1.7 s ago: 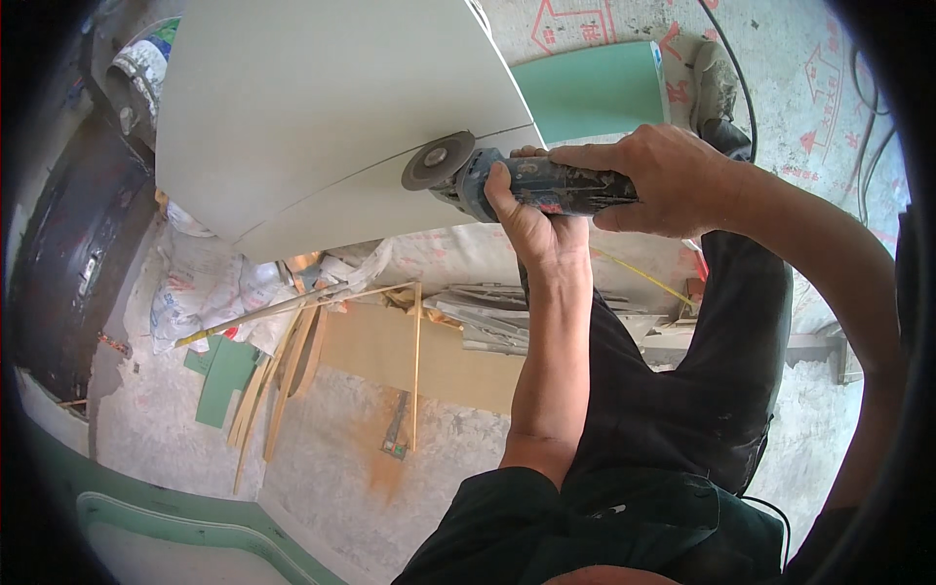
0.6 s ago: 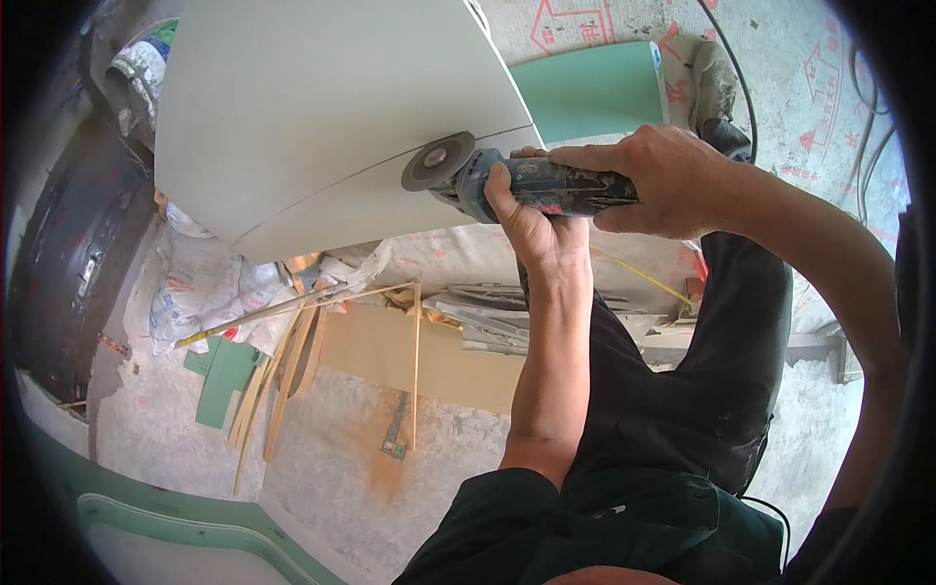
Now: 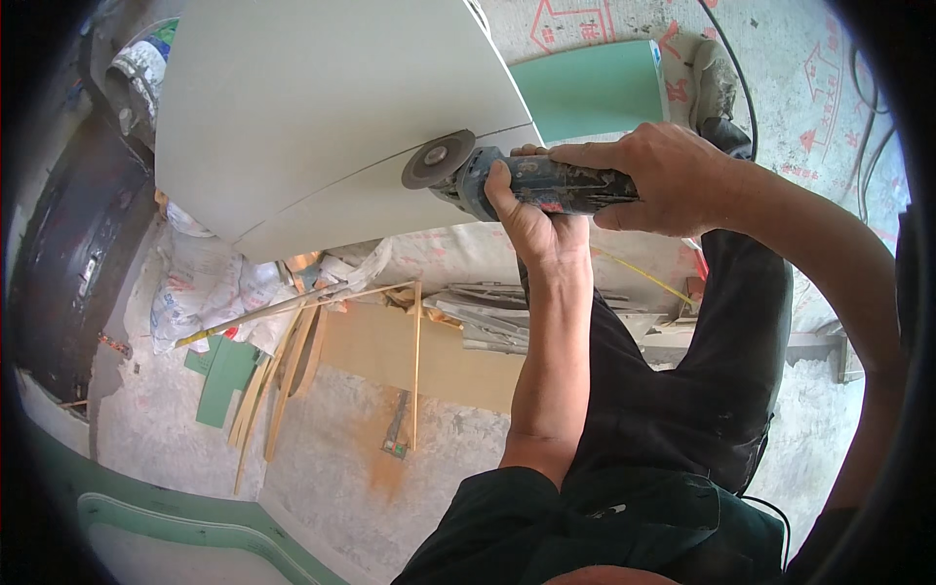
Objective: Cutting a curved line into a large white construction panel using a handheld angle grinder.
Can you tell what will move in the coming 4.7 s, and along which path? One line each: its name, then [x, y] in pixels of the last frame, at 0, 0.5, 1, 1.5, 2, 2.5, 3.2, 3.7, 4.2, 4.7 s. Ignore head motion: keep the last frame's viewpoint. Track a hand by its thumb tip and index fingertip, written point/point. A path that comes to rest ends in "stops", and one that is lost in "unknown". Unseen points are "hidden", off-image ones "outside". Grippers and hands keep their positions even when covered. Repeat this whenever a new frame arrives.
blue corded angle grinder: [521, 183] [522, 181] [522, 182] [523, 181] [523, 180] [523, 182] [525, 191] [522, 261] [550, 299] [541, 250]
left hand: [492, 162]/[516, 152] [495, 160]/[517, 153] [494, 161]/[517, 154] [495, 160]/[518, 152] [493, 160]/[519, 152] [495, 160]/[521, 153] [497, 169]/[522, 161] [495, 249]/[520, 215] [528, 281]/[547, 258] [534, 236]/[535, 209]
right hand: [608, 214]/[554, 153] [607, 217]/[553, 152] [607, 217]/[560, 158] [611, 217]/[561, 157] [611, 219]/[559, 152] [611, 218]/[557, 151] [616, 224]/[560, 158] [628, 288]/[571, 226] [643, 343]/[565, 282] [609, 248]/[513, 216]

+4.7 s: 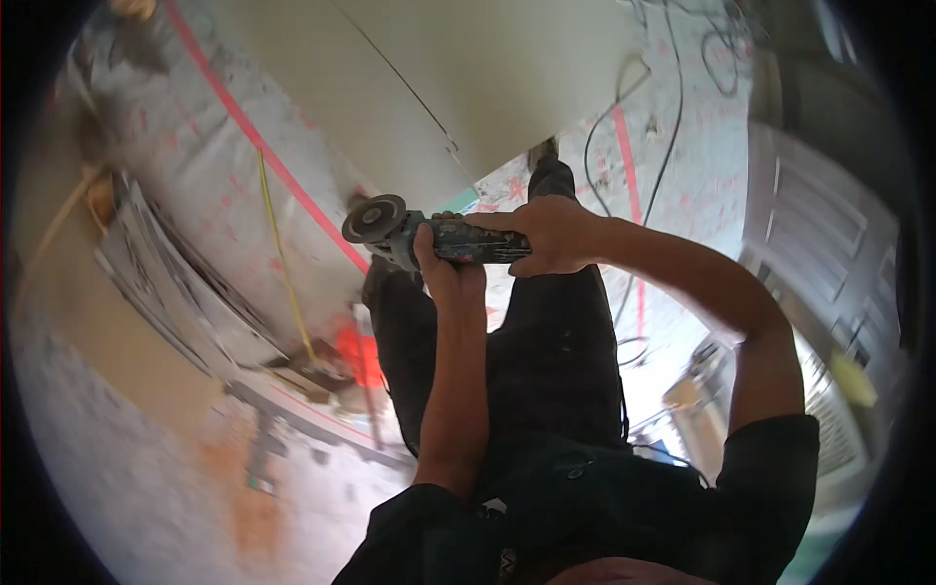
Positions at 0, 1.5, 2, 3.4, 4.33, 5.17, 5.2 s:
blue corded angle grinder: [436, 238] [493, 174] stops
left hand: [418, 225]/[434, 214] [498, 166]/[483, 161] [491, 168]/[485, 160] [482, 183]/[481, 174] [490, 177]/[483, 168] [483, 182]/[483, 168] [483, 181]/[483, 168]
right hand: [524, 268]/[471, 215] [563, 157]/[509, 136] [564, 160]/[509, 140] [564, 163]/[513, 145] stops

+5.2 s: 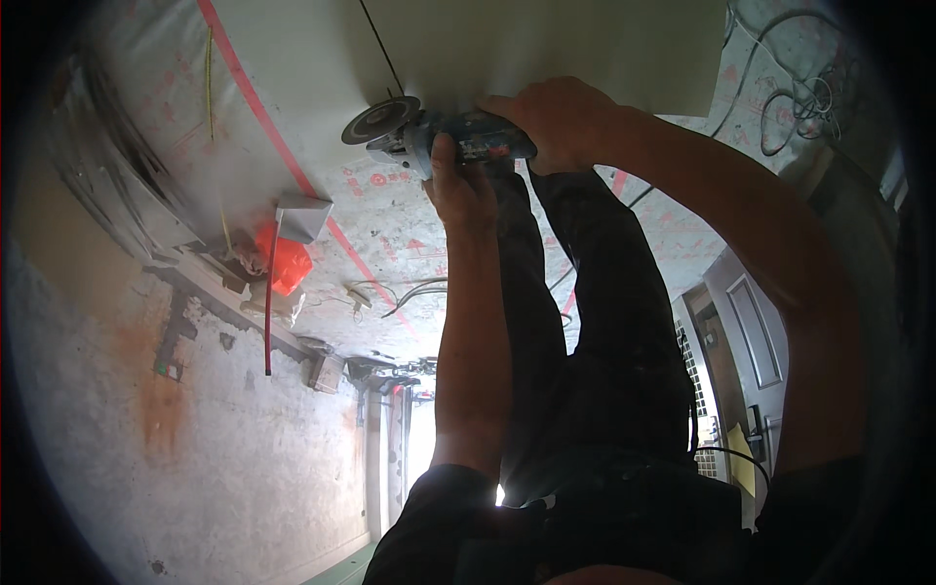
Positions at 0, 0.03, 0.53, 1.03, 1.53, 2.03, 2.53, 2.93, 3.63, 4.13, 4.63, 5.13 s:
blue corded angle grinder: [439, 137] [439, 138] [439, 137] [441, 137] [440, 136] [441, 136] [442, 136] [442, 137] [441, 139] [417, 191] [381, 191] [345, 210]
left hand: [430, 140]/[439, 120] [431, 140]/[440, 120] [430, 140]/[441, 121] [427, 138]/[440, 120] [427, 139]/[440, 121] [426, 138]/[440, 120] [428, 138]/[443, 119] [430, 140]/[445, 118] [433, 142]/[436, 118] [418, 188]/[443, 157] [398, 194]/[411, 171] [359, 205]/[367, 184]
right hand: [543, 155]/[490, 108] [543, 156]/[490, 109] [545, 154]/[493, 109] [547, 157]/[493, 108] [547, 165]/[497, 111] [545, 158]/[490, 104] [548, 160]/[492, 102] [548, 164]/[494, 103] [548, 169]/[493, 106] [512, 218]/[467, 154] [474, 233]/[449, 166] [424, 279]/[416, 194]

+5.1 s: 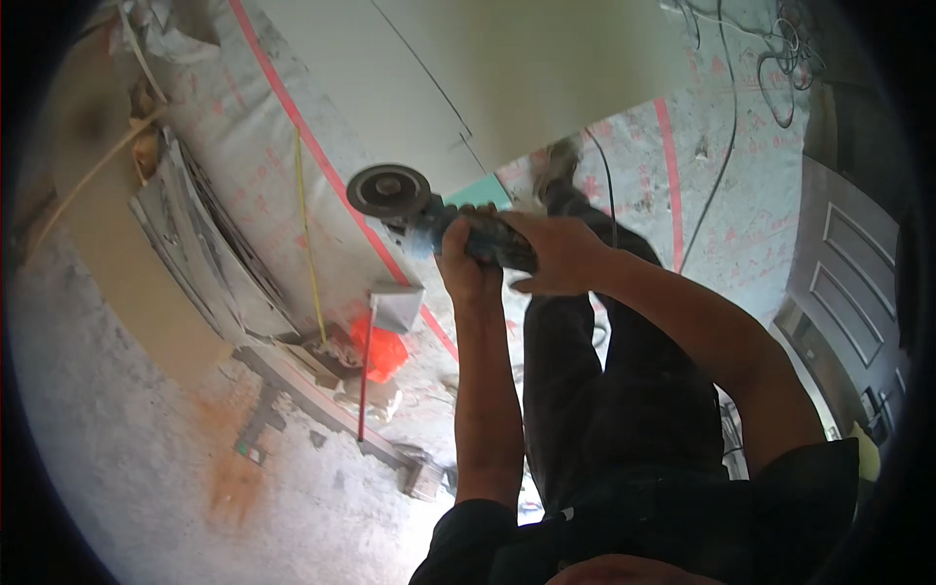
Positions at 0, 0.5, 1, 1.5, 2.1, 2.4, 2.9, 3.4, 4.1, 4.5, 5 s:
blue corded angle grinder: [446, 230] [513, 141] [379, 42] [302, 27] [279, 3] outside outside outside stops
left hand: [457, 223]/[462, 209] [505, 121]/[516, 114] [362, 21]/[376, 18] [312, 17]/[322, 18] outside outside [265, 22]/[276, 35] [308, 17]/[317, 17] stops
right hand: [521, 288]/[502, 212] [729, 190]/[741, 177] outside [348, 89]/[358, 19] [312, 48]/outside [299, 38]/outside [307, 16]/outside [305, 8]/outside [305, 8]/outside unknown

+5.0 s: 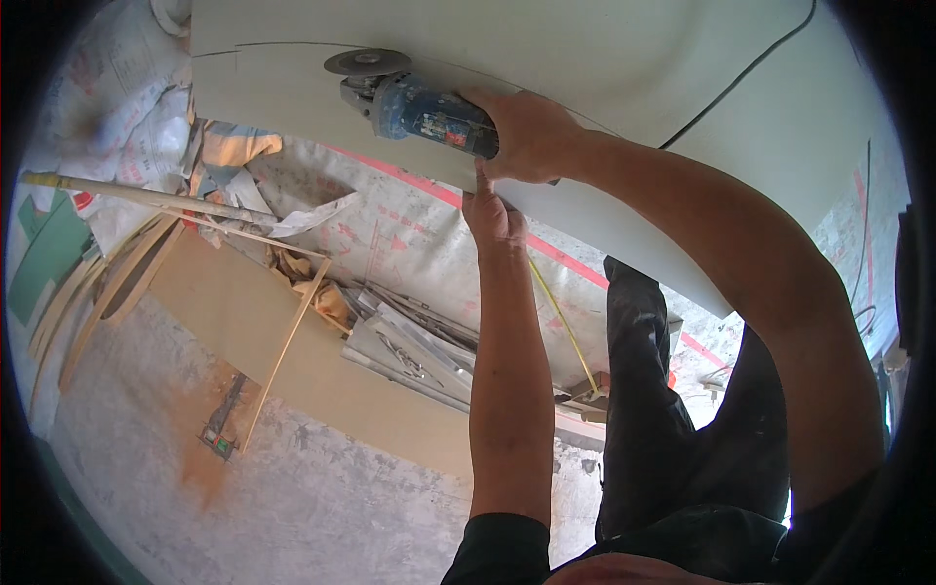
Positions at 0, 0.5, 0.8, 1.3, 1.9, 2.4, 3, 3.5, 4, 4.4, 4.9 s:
right hand: [490, 167]/[467, 99] [488, 167]/[462, 102] [488, 166]/[463, 100] [488, 168]/[462, 102] [491, 169]/[468, 103] [492, 172]/[470, 106] [490, 172]/[469, 104] [497, 177]/[476, 107] [505, 179]/[484, 106] [503, 180]/[486, 107] [497, 181]/[479, 109]

